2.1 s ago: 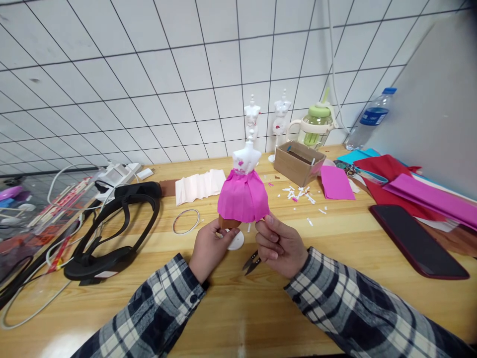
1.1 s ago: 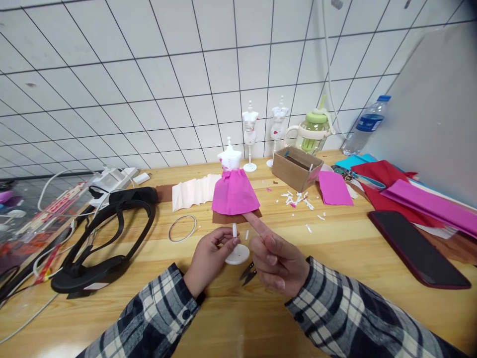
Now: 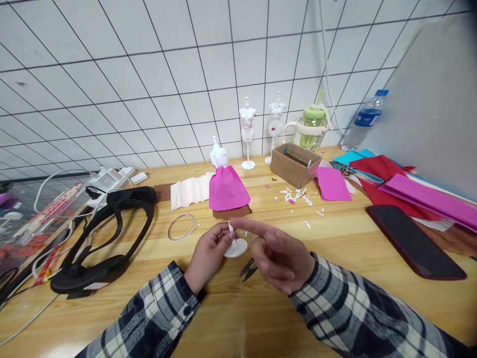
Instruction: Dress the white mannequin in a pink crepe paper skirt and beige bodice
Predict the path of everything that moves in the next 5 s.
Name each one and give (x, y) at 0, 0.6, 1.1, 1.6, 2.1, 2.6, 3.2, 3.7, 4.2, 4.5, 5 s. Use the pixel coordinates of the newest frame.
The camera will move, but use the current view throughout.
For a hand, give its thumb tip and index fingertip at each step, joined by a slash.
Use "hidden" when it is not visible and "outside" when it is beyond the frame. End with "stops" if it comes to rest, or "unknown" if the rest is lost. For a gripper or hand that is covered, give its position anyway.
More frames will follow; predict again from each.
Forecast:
white mannequin with pink skirt: (227, 188) (236, 189) (247, 194) (239, 191) (241, 198) (248, 202) (227, 201) (240, 210) (222, 203) (233, 206) (237, 208)
left hand: (238, 232)/(237, 231) (241, 237)/(241, 235) (243, 240)/(244, 237) (242, 239)/(242, 236) (245, 245)/(247, 242) (244, 246)/(247, 246) (241, 242)/(245, 244) (245, 247)/(247, 254) (242, 241)/(247, 245) (245, 245)/(248, 252) (243, 244)/(242, 257)
right hand: (269, 235)/(249, 228) (260, 222)/(253, 215) (275, 217)/(284, 229) (272, 225)/(273, 227) (275, 211)/(275, 217) (269, 218)/(289, 239) (268, 227)/(265, 225) (265, 229)/(280, 247) (267, 230)/(247, 215) (268, 237)/(268, 237) (267, 246)/(259, 242)

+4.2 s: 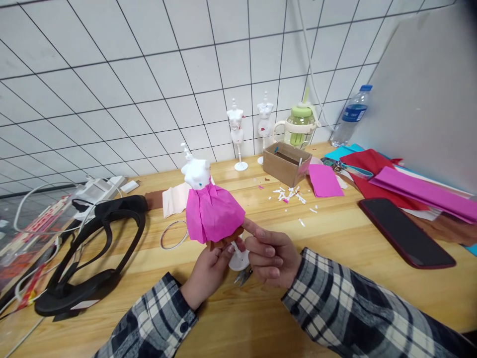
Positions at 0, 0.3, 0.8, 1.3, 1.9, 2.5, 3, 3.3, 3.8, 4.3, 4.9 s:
white mannequin with pink skirt: (212, 209) (224, 211) (228, 213) (194, 204) (217, 205) (220, 206) (227, 206) (214, 205) (222, 196) (205, 213) (225, 200)
left hand: (235, 246)/(241, 249) (239, 249)/(243, 256) (237, 249)/(237, 262) (229, 241)/(234, 240) (233, 245)/(236, 254) (237, 246)/(240, 255) (239, 249)/(243, 254) (237, 246)/(239, 256) (238, 249)/(240, 247) stops
right hand: (257, 234)/(237, 220) (259, 241)/(258, 242) (257, 251)/(249, 248) (244, 241)/(227, 234) (240, 244)/(238, 238) (244, 240)/(241, 229) (244, 243)/(241, 231) (246, 240)/(239, 233) (243, 246)/(237, 231) (249, 238)/(237, 228) (242, 240)/(236, 230)

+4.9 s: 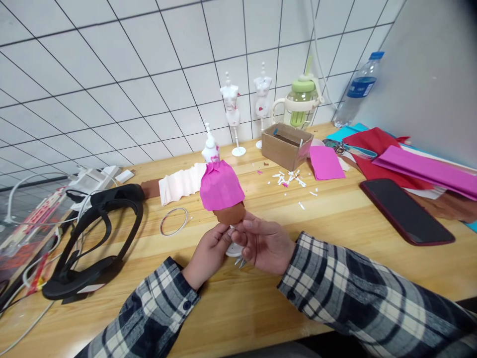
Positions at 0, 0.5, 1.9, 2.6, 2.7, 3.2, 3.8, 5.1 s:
white mannequin with pink skirt: (221, 185) (208, 189) (203, 162) (230, 174) (230, 175) (233, 174) (216, 171) (219, 170)
black thread snips: (241, 262) (241, 262) (245, 218) (259, 201) stops
left hand: (239, 231)/(242, 233) (237, 230)/(241, 226) (223, 198)/(217, 200) (247, 216)/(239, 217) (247, 216)/(240, 217) (246, 215)/(238, 215) (227, 204)/(226, 204) (228, 204)/(228, 202)
right hand: (240, 223)/(233, 215) (243, 220)/(239, 210) (248, 213)/(241, 211) (241, 212)/(242, 207) (245, 209)/(246, 209) (252, 214)/(248, 212) (237, 231)/(230, 226) (250, 228)/(247, 234)

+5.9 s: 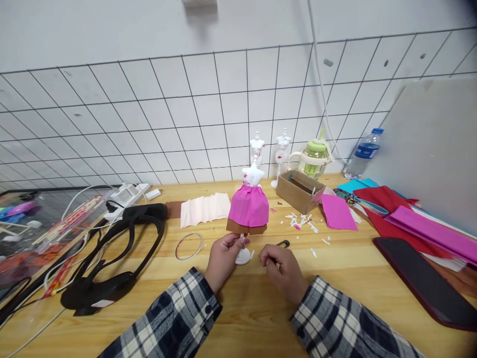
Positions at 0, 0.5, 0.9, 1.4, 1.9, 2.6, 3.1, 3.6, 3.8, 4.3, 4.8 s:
white mannequin with pink skirt: (249, 204) (237, 209) (240, 207) (250, 212) (252, 211) (257, 212) (236, 223) (246, 197) stops
black thread snips: (282, 245) (282, 245) (282, 245) (282, 245) (282, 245) (282, 245) (282, 245) (282, 245) (273, 254) (274, 245) (263, 280)
left hand: (248, 239)/(247, 241) (251, 241)/(246, 240) (252, 242)/(247, 241) (256, 246)/(251, 245) (256, 246)/(252, 245) (257, 248)/(255, 245) (235, 217)/(233, 214) (253, 217)/(247, 216) (254, 218)/(247, 218) (250, 224)/(246, 224) (214, 236)/(218, 233)
right hand: (268, 263)/(264, 268) (260, 263)/(252, 263) (259, 261)/(254, 258) (269, 247)/(259, 237) (272, 245)/(262, 235) (278, 249)/(271, 239) (248, 278)/(240, 268) (254, 272)/(243, 271) (272, 253)/(260, 250) (273, 245)/(268, 241) (245, 266)/(236, 270)

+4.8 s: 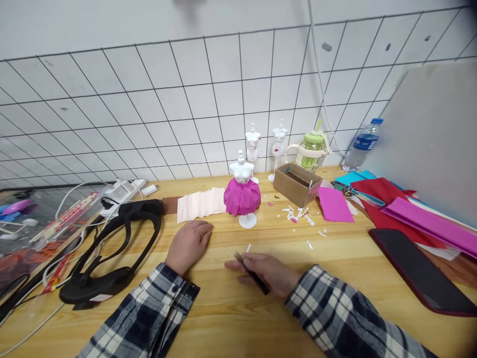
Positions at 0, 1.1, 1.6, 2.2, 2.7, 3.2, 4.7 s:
black thread snips: (253, 274) (286, 229) (285, 225) (278, 234) (260, 250) (269, 242) (301, 221)
beige crepe paper: (201, 204) (202, 202) (181, 203) (217, 300) (238, 294) (236, 295) (256, 291)
left hand: (211, 231)/(215, 228) (193, 212)/(185, 200) (165, 212)/(160, 205) (214, 245)/(215, 247) (228, 248)/(231, 226) (235, 258)/(233, 226) (241, 306)/(255, 282)
right hand: (240, 260)/(232, 263) (285, 215)/(278, 212) (282, 215)/(277, 218) (266, 232)/(273, 237) (251, 257)/(254, 257) (256, 245)/(263, 247) (295, 222)/(282, 218)

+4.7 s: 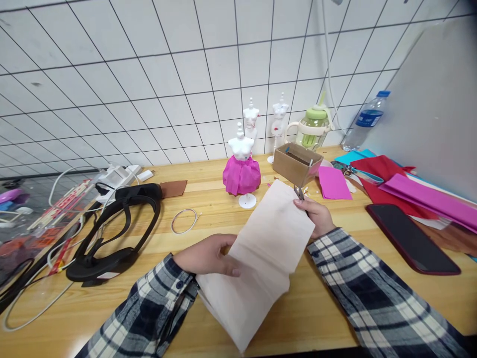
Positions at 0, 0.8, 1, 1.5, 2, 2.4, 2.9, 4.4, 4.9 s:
black thread snips: (300, 196) (294, 197) (290, 237) (284, 263) (275, 257) (272, 257) stops
beige crepe paper: (257, 261) (230, 265) (228, 264) (230, 269) (231, 271) (232, 274) (231, 276) stops
left hand: (243, 276)/(256, 255) (229, 255)/(231, 260) (224, 261)/(229, 255) (233, 259)/(236, 250) (235, 263)/(239, 250) (234, 261)/(237, 251) (235, 262)/(241, 246) stops
right hand: (294, 198)/(281, 196) (288, 195)/(285, 201) (277, 221)/(284, 248) (264, 253)/(272, 271) (262, 245)/(271, 268) (261, 248)/(269, 267) (258, 247)/(267, 263) stops

